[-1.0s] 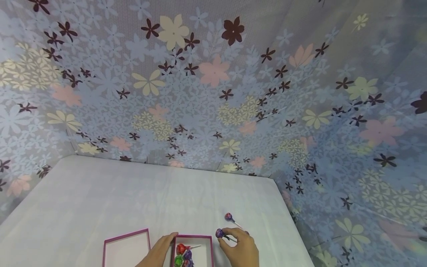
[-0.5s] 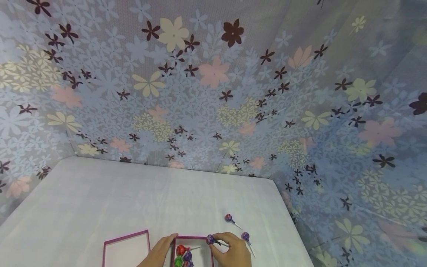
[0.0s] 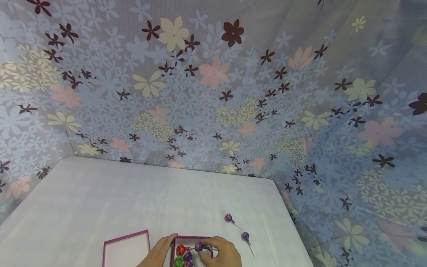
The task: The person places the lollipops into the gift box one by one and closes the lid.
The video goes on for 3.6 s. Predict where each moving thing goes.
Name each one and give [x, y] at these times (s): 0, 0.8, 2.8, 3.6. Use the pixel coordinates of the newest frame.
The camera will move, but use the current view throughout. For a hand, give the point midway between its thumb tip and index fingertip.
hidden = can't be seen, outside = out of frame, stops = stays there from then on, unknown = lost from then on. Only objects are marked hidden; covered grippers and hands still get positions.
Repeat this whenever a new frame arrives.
purple lollipop: [200, 247] [186, 258] stops
right hand: [204, 247] [191, 258] [194, 259] [219, 233]

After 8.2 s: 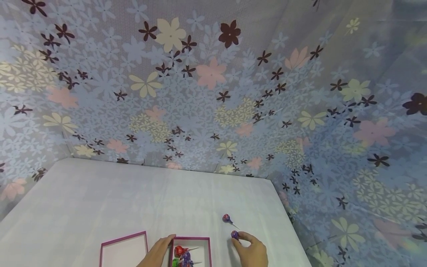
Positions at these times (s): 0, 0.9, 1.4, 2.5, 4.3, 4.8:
purple lollipop: [236, 235] [220, 234] [208, 238] [187, 254] stops
right hand: [240, 235] [224, 234] [212, 238] [190, 255] outside outside

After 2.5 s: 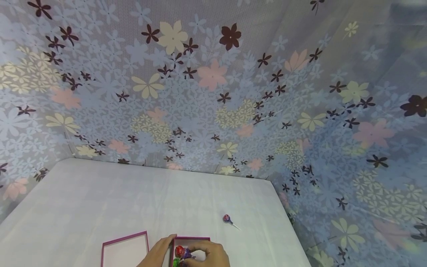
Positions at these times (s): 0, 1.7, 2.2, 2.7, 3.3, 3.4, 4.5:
right hand: [190, 254] outside outside [186, 264] [205, 249] [207, 247] [227, 220]

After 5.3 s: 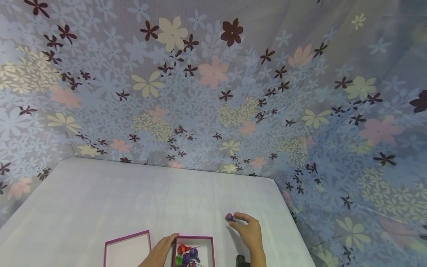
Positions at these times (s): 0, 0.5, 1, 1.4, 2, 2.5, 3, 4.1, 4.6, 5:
pink and purple lollipop: [230, 217] [230, 217] [229, 217] [229, 217] [229, 217] [228, 219] [222, 223] [214, 230] [208, 233] [199, 239]
right hand: [236, 217] [236, 216] [236, 216] [235, 217] [234, 217] [234, 218] [226, 223] [218, 228] [212, 231] [203, 239]

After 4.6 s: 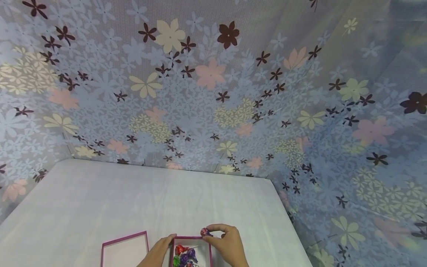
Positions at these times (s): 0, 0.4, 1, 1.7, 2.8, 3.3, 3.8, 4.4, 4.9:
pink and purple lollipop: [206, 233] [197, 239] [189, 249] [184, 258] stops
right hand: [210, 231] [201, 239] [195, 249] [190, 258] [191, 257] [188, 248] [191, 245] [203, 249] [204, 244]

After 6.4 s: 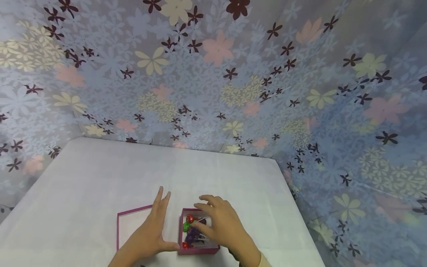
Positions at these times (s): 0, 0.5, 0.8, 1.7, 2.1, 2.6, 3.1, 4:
pink gift box lid: [137, 227] [138, 230] [137, 232] [141, 222] [168, 217] [210, 219] [205, 230] [201, 232]
left hand: [181, 218] [144, 226] [137, 232] [135, 222] [158, 220] [187, 226] [196, 232] [193, 228]
right hand: [197, 213] [161, 221] [154, 230] [159, 213] [194, 198] [236, 196] [234, 200] [225, 227]

